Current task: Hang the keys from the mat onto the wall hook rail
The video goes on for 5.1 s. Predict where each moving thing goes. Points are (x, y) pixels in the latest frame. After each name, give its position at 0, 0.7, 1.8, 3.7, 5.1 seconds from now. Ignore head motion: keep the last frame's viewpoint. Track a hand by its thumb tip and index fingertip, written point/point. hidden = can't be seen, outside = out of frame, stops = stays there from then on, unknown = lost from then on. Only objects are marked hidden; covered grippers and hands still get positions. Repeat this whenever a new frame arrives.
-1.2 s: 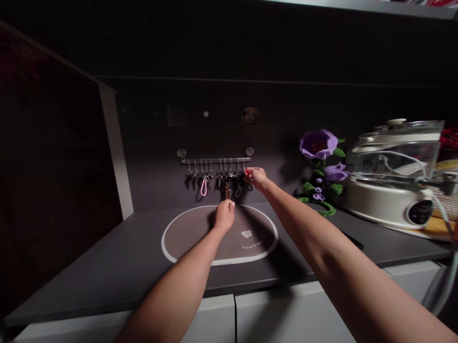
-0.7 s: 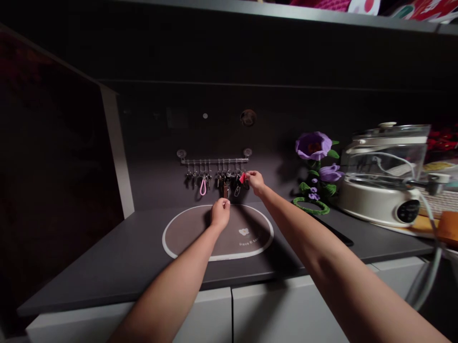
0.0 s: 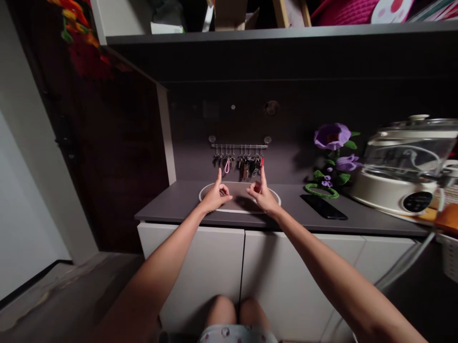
keys with pink loop strap: (228, 166) (228, 166) (233, 166) (234, 162) (228, 195)
keys with brown strap: (245, 170) (245, 170) (242, 167) (239, 163) (235, 192)
keys with black fob: (254, 168) (254, 168) (250, 165) (247, 160) hidden
left hand: (232, 197)/(218, 169) (226, 190)/(214, 170) (226, 150)/(234, 154) (229, 155)/(235, 151) (222, 168)/(215, 182)
right hand: (248, 189)/(263, 167) (255, 186)/(261, 170) (257, 153)/(247, 156) unknown

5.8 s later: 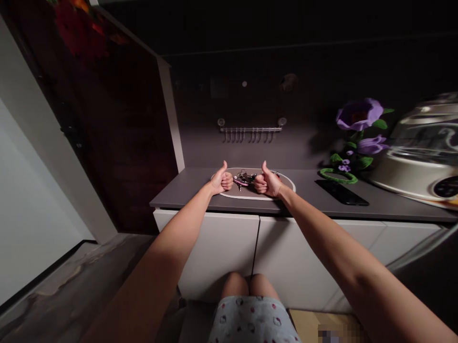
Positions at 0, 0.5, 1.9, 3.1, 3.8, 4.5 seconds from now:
small dark-headed keys: hidden (221, 179) (227, 171) (227, 155) (225, 139) (226, 145)
left hand: (225, 160)/(223, 178) (230, 166)/(229, 167) (228, 168)/(227, 170) (221, 161)/(221, 167) stops
right hand: (263, 162)/(265, 180) (237, 164)/(237, 163) (230, 172)/(229, 172) (228, 151)/(231, 153) (228, 137)/(228, 137) (227, 142)/(228, 142)

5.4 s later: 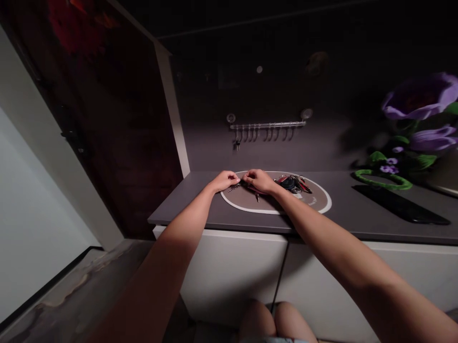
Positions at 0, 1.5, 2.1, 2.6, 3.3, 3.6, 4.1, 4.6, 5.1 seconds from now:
small silver keys on ring: (238, 184) (238, 177) (239, 178) (241, 166) (244, 142) (243, 141) (243, 143) stops
left hand: (240, 181)/(238, 182) (238, 173)/(234, 173) (238, 172)/(236, 172) (237, 168)/(236, 170) (237, 172)/(237, 176) stops
right hand: (244, 178)/(243, 180) (240, 176)/(240, 176) (240, 173)/(242, 174) (243, 164)/(245, 166) (245, 138)/(246, 137) (245, 135)/(245, 135) (245, 139)/(245, 138) (244, 142)/(245, 141) (245, 147)/(246, 144)

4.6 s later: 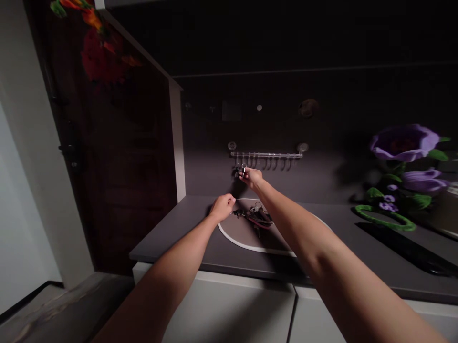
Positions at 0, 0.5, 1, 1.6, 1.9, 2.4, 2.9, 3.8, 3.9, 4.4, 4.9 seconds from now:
black-headed keys on ring: (240, 212) (240, 212) (240, 212) (240, 212) (241, 214) (241, 212) (241, 208) (245, 204) (245, 204) (252, 179) (249, 171)
left hand: (234, 200)/(234, 204) (235, 201)/(235, 205) (235, 207)/(236, 208) (239, 209)/(243, 209) (238, 209)/(240, 211) (240, 204)/(240, 206) (240, 198)/(240, 199) (244, 198)/(242, 199) (243, 197)/(242, 199) (239, 202)/(242, 206) (240, 203)/(243, 207)
right hand: (243, 170)/(244, 168) (244, 174)/(245, 172) (244, 197)/(242, 197) (248, 209)/(245, 210) (248, 210)/(245, 211) (247, 210)/(244, 210) (243, 204)/(243, 204) (246, 198)/(247, 199) (247, 197)/(248, 198) (253, 173)/(255, 175) (252, 164)/(253, 163)

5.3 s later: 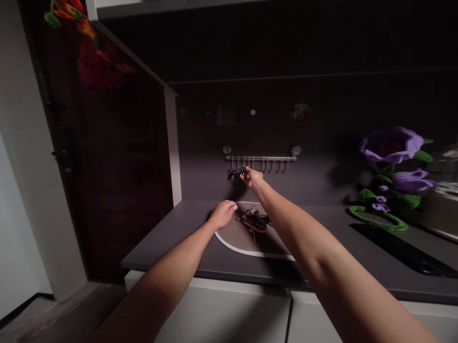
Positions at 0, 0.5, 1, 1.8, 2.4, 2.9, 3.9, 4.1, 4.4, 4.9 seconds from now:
keys with pink loop strap: (255, 227) (255, 227) (255, 227) (255, 227) (252, 229) (250, 229) (246, 222) (244, 218) (235, 216) (236, 214)
left hand: (236, 207)/(238, 211) (235, 206)/(238, 211) (234, 208)/(236, 213) (242, 210)/(241, 211) (243, 219)/(241, 217) (241, 217)/(241, 219) (235, 200)/(233, 203) (231, 198)/(230, 200) (224, 194)/(224, 195) (227, 193)/(226, 194)
right hand: (245, 167)/(247, 168) (244, 170)/(245, 170) (244, 174)/(245, 172) (250, 190)/(251, 188) (253, 216)/(249, 215) (252, 218)/(248, 216) (251, 215)/(248, 213) (251, 214)/(248, 214) (249, 213)/(246, 212) (236, 197)/(235, 196)

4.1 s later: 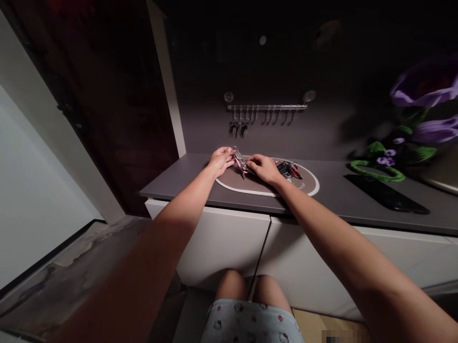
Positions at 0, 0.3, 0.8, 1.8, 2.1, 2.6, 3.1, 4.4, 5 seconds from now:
keys with pink loop strap: (240, 163) (233, 161) (234, 159) (233, 145) (236, 139) (240, 138) (243, 140) (250, 142) (251, 129)
left hand: (232, 148)/(231, 150) (225, 144)/(225, 145) (227, 143)/(227, 144) (231, 143)/(229, 140) (236, 148)/(233, 144) (237, 150)/(230, 149) (238, 151)/(232, 148) stops
right hand: (249, 163)/(247, 163) (247, 161)/(245, 161) (236, 146)/(235, 146) unknown

